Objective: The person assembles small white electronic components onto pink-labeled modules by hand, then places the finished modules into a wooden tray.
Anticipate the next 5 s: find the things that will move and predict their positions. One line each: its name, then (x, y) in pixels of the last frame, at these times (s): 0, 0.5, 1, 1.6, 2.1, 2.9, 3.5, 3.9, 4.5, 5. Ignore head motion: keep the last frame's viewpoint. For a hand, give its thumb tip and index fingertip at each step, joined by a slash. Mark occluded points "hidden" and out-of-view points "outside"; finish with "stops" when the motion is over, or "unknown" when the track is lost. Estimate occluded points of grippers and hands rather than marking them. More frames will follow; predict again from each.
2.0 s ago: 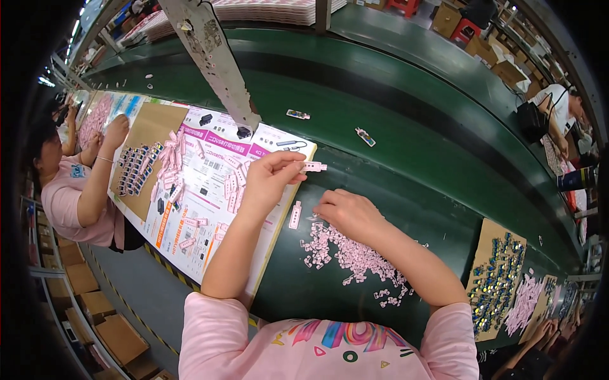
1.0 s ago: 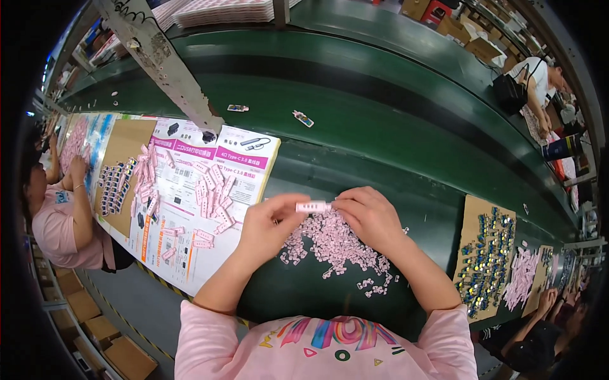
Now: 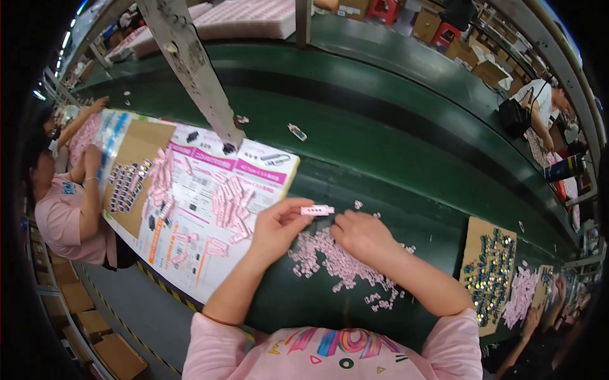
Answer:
pink plastic shell: (316, 210) (300, 200) (314, 210) (403, 238) (429, 241) (415, 244) (410, 241) (411, 238) (398, 234) (396, 210)
small green circuit board: hidden hidden hidden hidden hidden hidden hidden (434, 238) (399, 235) (396, 211)
left hand: (306, 222)/(309, 203) (291, 212)/(292, 193) (302, 221)/(303, 202) (354, 255)/(361, 238) (360, 258)/(369, 242) (358, 259)/(367, 244) (358, 260)/(368, 245) (362, 260)/(371, 245) (362, 256)/(371, 244) (366, 211)/(374, 203)
right hand: (342, 232)/(340, 229) (344, 230)/(340, 225) (348, 230)/(347, 226) (378, 252)/(377, 248) (391, 256)/(393, 247) (482, 245)/(485, 238) (486, 241)/(486, 235) (415, 256)/(417, 244) (386, 253)/(383, 242) (381, 227)/(380, 211)

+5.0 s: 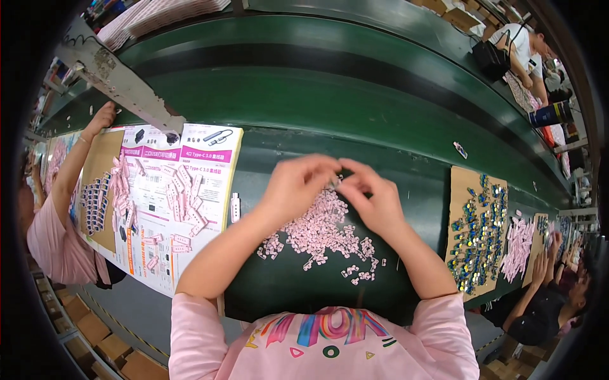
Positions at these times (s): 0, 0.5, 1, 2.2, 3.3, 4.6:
pink plastic shell: (335, 180) (245, 106) (245, 106) (245, 106) (245, 106) hidden
pink plastic shell: (235, 208) (235, 208) (260, 171) (326, 200) (327, 208) (260, 109)
small green circuit board: (336, 180) (244, 106) (244, 106) (244, 106) (244, 106) hidden
small green circuit board: hidden hidden hidden hidden (329, 208) (260, 109)
left hand: (324, 175)/(332, 165) (255, 126)/(242, 124) (258, 180)/(259, 173) (309, 213)/(314, 196) (323, 218)/(330, 201) (256, 114)/(249, 105)
right hand: (346, 191)/(341, 173) (349, 179)/(345, 174) (331, 185)/(324, 180) (437, 185)/(438, 175) (342, 222)/(339, 205) (343, 189)/(336, 183)

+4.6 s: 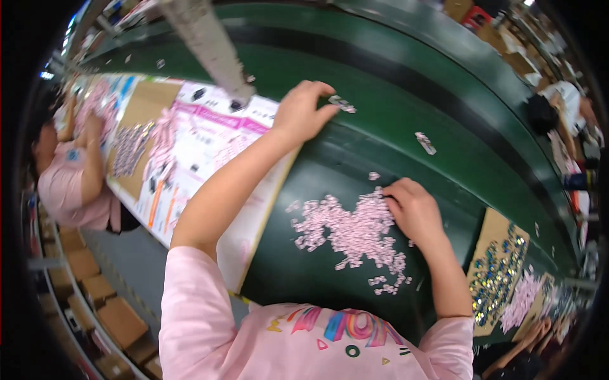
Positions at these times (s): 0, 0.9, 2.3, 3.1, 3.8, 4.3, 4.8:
pink plastic shell: (343, 104) (305, 88) (305, 88) (305, 88) (305, 88) hidden hidden
pink plastic shell: hidden hidden (407, 212) (367, 233) (380, 218) (389, 218) (395, 220)
small green circuit board: (343, 104) (305, 88) (305, 88) (305, 88) (305, 88) hidden hidden
small green circuit board: hidden hidden hidden hidden (397, 230) (391, 218) (397, 218)
left hand: (329, 107)/(324, 96) (283, 218)/(287, 209) (363, 220)/(375, 203) (380, 223)/(389, 210) (374, 221)/(382, 205) (375, 227)/(384, 211) (373, 221)/(383, 212)
right hand: (392, 201)/(387, 194) (399, 191)/(398, 189) (490, 253)/(492, 238) (499, 253)/(500, 246) (406, 234)/(409, 221) (397, 227)/(399, 214) (390, 227)/(389, 216)

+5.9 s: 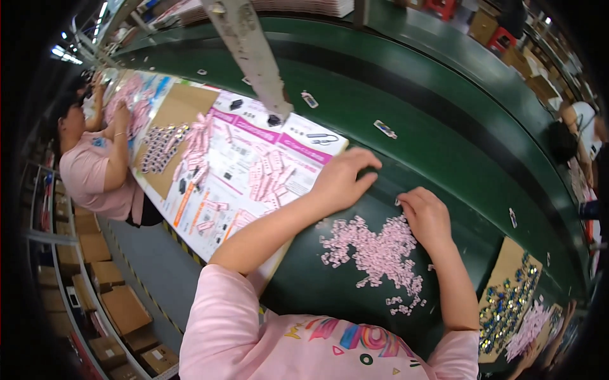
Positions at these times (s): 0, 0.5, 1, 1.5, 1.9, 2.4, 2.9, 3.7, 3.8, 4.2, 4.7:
pink plastic shell: hidden hidden (376, 216) (403, 224) (421, 229) (447, 238) (450, 241) (438, 247) (434, 246) (424, 239) (414, 215)
small green circuit board: hidden hidden hidden hidden hidden hidden hidden (455, 253) (443, 250) (425, 239) (414, 215)
left hand: (366, 174)/(373, 163) (285, 149)/(286, 141) (385, 215)/(394, 211) (384, 224)/(392, 216) (385, 240)/(395, 223) (396, 242)/(410, 229) (383, 237)/(392, 222) (398, 250)/(409, 234) (398, 250)/(409, 234) (395, 244)/(406, 232) (383, 215)/(393, 214)
right hand: (406, 206)/(402, 200) (416, 210)/(410, 202) (428, 219)/(425, 210) (412, 232)/(410, 224) (415, 234)/(414, 230) (420, 238)/(421, 233) (511, 281)/(513, 276) (443, 264)/(447, 248) (431, 259)/(435, 245) (423, 247)/(421, 238) (408, 222)/(406, 211)

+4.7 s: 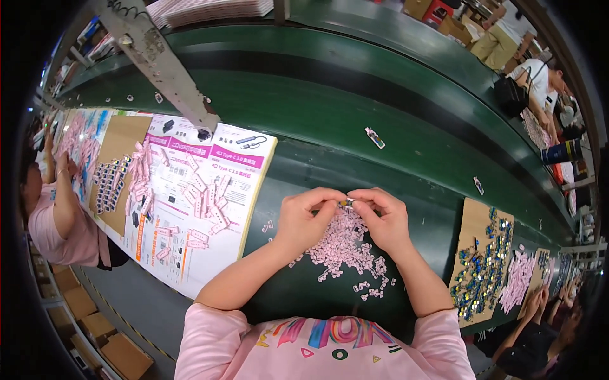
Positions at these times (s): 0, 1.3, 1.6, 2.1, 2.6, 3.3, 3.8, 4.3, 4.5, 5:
pink plastic shell: (347, 202) (293, 123) (267, 108) (181, 128) (181, 128) (181, 128) hidden hidden hidden hidden
small green circuit board: (348, 202) (293, 123) (267, 108) (181, 128) (181, 128) (181, 128) hidden hidden hidden hidden
pink plastic shell: hidden hidden hidden (154, 203) (145, 222) (163, 212) (174, 204) (214, 199) (94, 126) hidden
small green circuit board: hidden hidden hidden hidden (157, 212) (167, 202) (179, 199) (198, 209) (206, 213) (206, 213)
left hand: (328, 206)/(339, 202) (298, 131)/(300, 126) (280, 106)/(279, 94) (156, 207)/(150, 199) (145, 223)/(144, 219) (165, 213)/(161, 204) (179, 210)/(175, 199) (215, 207)/(213, 195) (99, 121)/(105, 112) unknown
right hand: (356, 207)/(351, 197) (343, 169)/(340, 145) (355, 182)/(348, 166) (317, 208)/(308, 201) (279, 233)/(270, 226) (286, 239)/(280, 231) (265, 233)/(255, 222) (228, 196)/(224, 184) (247, 189)/(244, 182) (270, 208)/(265, 203)

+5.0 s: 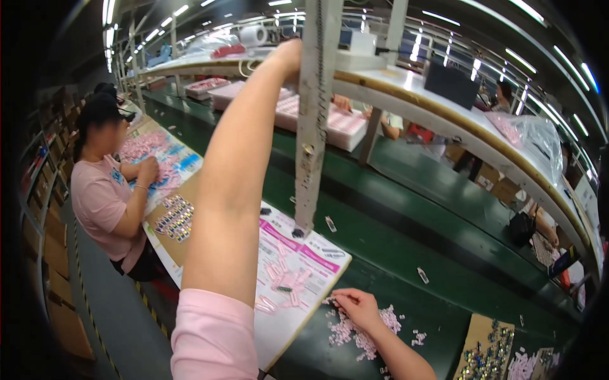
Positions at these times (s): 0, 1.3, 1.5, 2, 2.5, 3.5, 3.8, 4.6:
pink shell with circuit board: hidden (358, 308) (351, 313) (348, 319) (353, 311) hidden hidden hidden
pink plastic shell: hidden hidden hidden hidden hidden (233, 271) (199, 266) (204, 275)
left hand: (311, 56)/(305, 56) (351, 312)/(358, 303) (345, 318)/(349, 311) (343, 323)/(348, 315) (351, 318)/(349, 307) (227, 277)/(224, 268) (197, 271)/(194, 265) (201, 282)/(197, 274)
right hand: (338, 298)/(333, 295) (363, 307)/(361, 294) (359, 317)/(354, 304) (357, 324)/(351, 315) (361, 315)/(359, 308) (351, 276)/(348, 272) (240, 262)/(236, 256) (223, 250)/(224, 247)

